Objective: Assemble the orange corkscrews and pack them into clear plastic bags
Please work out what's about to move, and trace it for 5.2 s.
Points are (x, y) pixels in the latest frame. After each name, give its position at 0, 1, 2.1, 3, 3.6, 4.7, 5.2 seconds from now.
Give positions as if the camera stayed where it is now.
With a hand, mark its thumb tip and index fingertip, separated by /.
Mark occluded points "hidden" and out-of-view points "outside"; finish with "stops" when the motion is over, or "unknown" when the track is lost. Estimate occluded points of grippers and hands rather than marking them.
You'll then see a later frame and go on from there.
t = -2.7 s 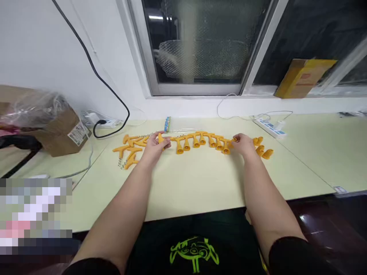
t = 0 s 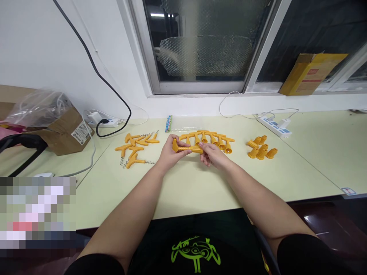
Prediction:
orange T-handle corkscrew: (177, 147) (178, 147) (171, 141) (170, 144) stops
orange corkscrew sleeve: (196, 149) (197, 155) (170, 156) stops
orange T-handle corkscrew: (151, 140) (151, 140) (151, 140) (154, 139) (157, 136) (166, 140) (175, 145)
orange corkscrew sleeve: (253, 153) (253, 153) (253, 153) (251, 154) (245, 152) (212, 143) (204, 148)
left hand: (192, 152)/(179, 144) (191, 152)/(181, 143) (172, 147)/(172, 147) (159, 148)/(161, 141) (158, 137)/(160, 135) (177, 141)/(167, 137) (187, 146)/(177, 141)
right hand: (198, 142)/(200, 151) (195, 149)/(195, 154) (210, 146)/(211, 145) (243, 144)/(244, 142) (243, 145)/(242, 141) (207, 147)/(213, 141) (199, 152)/(201, 146)

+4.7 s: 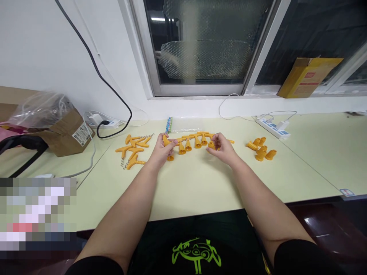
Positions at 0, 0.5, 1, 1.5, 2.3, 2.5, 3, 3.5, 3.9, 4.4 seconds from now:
orange T-handle corkscrew: (167, 141) (176, 146) (181, 149) (180, 150) (184, 154) (184, 154) (203, 153) (204, 152) stops
orange corkscrew sleeve: (212, 144) (205, 150) (200, 152) (199, 153) (199, 165) (200, 165) (213, 166) (209, 163) stops
orange T-handle corkscrew: (142, 144) (142, 144) (142, 144) (142, 144) (142, 144) (142, 144) (142, 144) (149, 143) (149, 142) (152, 136)
left hand: (178, 142)/(168, 138) (188, 148)/(177, 143) (194, 155)/(182, 146) (193, 153)/(183, 147) (194, 157)/(190, 154) (192, 154)/(191, 152) (152, 149)/(152, 143) (152, 150)/(151, 146) (153, 150)/(152, 146) (149, 132)/(155, 135)
right hand: (207, 149)/(213, 142) (199, 153)/(201, 148) (196, 156)/(195, 151) (196, 154)/(198, 150) (192, 158)/(191, 165) (192, 157)/(188, 163) (207, 161)/(208, 160) (205, 157)/(206, 156) (238, 139)/(239, 138) (239, 145)/(243, 142)

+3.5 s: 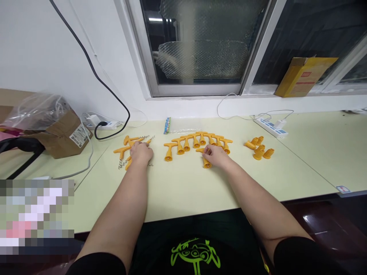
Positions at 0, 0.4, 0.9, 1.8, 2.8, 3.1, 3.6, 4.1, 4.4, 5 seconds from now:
orange T-handle corkscrew: (146, 143) (146, 142) (150, 136) (168, 143) (174, 146) (175, 147) (177, 149) (175, 148) (174, 147) (176, 150)
orange corkscrew sleeve: (249, 145) hidden hidden (200, 146) (198, 146) (197, 148) (198, 153) (196, 152) (195, 150) (198, 154)
left hand: (150, 150)/(150, 146) (151, 150)/(150, 146) (147, 132)/(153, 135) (180, 146)/(171, 144) (185, 148)/(176, 147) (187, 150)/(177, 147) (192, 154)/(179, 150) (190, 154)/(177, 149) (189, 151)/(176, 147) (192, 155)/(178, 151)
right hand: (203, 156)/(205, 155) (235, 138)/(237, 137) (237, 144)/(241, 141) (204, 142)/(211, 147) (200, 149)/(205, 143) (199, 152)/(203, 145) (199, 143)/(198, 149) (199, 145)/(197, 150) (196, 156)/(196, 147) (198, 147)/(199, 155)

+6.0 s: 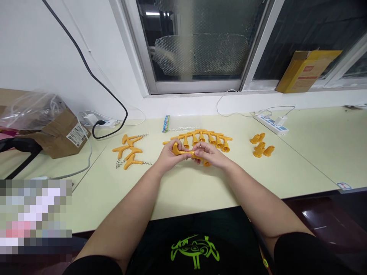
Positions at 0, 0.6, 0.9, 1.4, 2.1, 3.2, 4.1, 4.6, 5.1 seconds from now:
orange T-handle corkscrew: (177, 150) (215, 146) (217, 150) (214, 152) (214, 151) (214, 151) (214, 151) (214, 151) hidden
orange corkscrew sleeve: (196, 155) (222, 153) (225, 161) (219, 164) stops
orange T-handle corkscrew: (134, 150) (134, 150) (134, 150) (137, 149) (139, 148) (132, 132) (136, 134) (153, 135) (167, 140)
orange corkscrew sleeve: (254, 139) (254, 139) (254, 139) (254, 139) hidden hidden (233, 144) (212, 136) (196, 144)
left hand: (192, 156)/(180, 151) (178, 142)/(173, 140) (171, 144)/(169, 143) (147, 147)/(146, 143) (141, 153)/(142, 147) (138, 136)/(134, 128) (142, 132)/(137, 130) (159, 132)/(157, 136) (172, 135)/(170, 140)
right hand: (194, 153)/(195, 152) (213, 149)/(218, 147) (217, 155)/(220, 153) (213, 161)/(216, 156) (241, 135)/(249, 132) (242, 136)/(245, 135) (234, 143)/(233, 137) (211, 139)/(210, 132) (197, 148)/(195, 141)

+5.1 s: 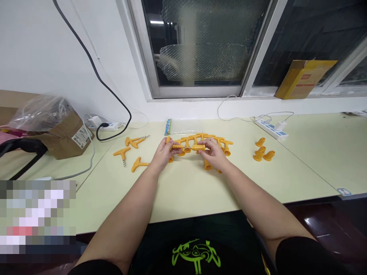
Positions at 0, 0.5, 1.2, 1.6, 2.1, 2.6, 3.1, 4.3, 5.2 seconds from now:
orange T-handle corkscrew: (170, 143) (175, 147) (173, 146) (175, 147) (176, 147) (176, 149) (175, 147) (175, 147) (179, 151)
orange corkscrew sleeve: (199, 147) (196, 151) (193, 151) (194, 154) (193, 156) (192, 158) (192, 155) (193, 159) (194, 164)
left hand: (175, 139)/(172, 143) (190, 153)/(178, 148) (187, 149)/(175, 147) (189, 149)/(178, 148) (189, 148)/(180, 149) (190, 151)/(181, 150) (188, 148)/(179, 148) (188, 149)/(180, 149) (191, 155)/(184, 149)
right hand: (199, 151)/(197, 145) (195, 154)/(196, 149) (196, 153)/(196, 149) (195, 160)/(194, 151) (194, 163)/(192, 152) (192, 163)/(190, 157) (191, 159)/(191, 155) (192, 166)/(188, 156) (191, 168)/(188, 161)

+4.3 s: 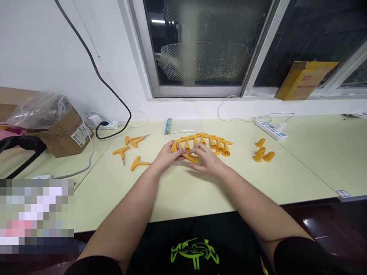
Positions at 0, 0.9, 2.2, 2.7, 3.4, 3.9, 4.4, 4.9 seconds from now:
orange T-handle corkscrew: (175, 147) (178, 151) (192, 157) stops
orange corkscrew sleeve: (192, 159) (193, 164) (196, 171) stops
orange T-handle corkscrew: (136, 163) (136, 163) hidden (140, 178) (163, 150) (173, 138) (175, 144) (182, 148)
orange corkscrew sleeve: (257, 157) (257, 157) (257, 157) (257, 157) (243, 152) (222, 134) (207, 142) (201, 148)
left hand: (188, 149)/(179, 149) (191, 155)/(184, 149) (157, 160)/(161, 155) (142, 180)/(146, 178) (175, 152)/(168, 145) (180, 140)/(175, 132) (183, 146)/(178, 137) (189, 149)/(184, 142)
right hand: (191, 166)/(188, 155) (190, 168)/(187, 161) (199, 171)/(197, 161) (261, 158)/(260, 154) (243, 155)/(246, 152) (218, 139)/(218, 128) (205, 144)/(207, 140) (200, 152)/(199, 148)

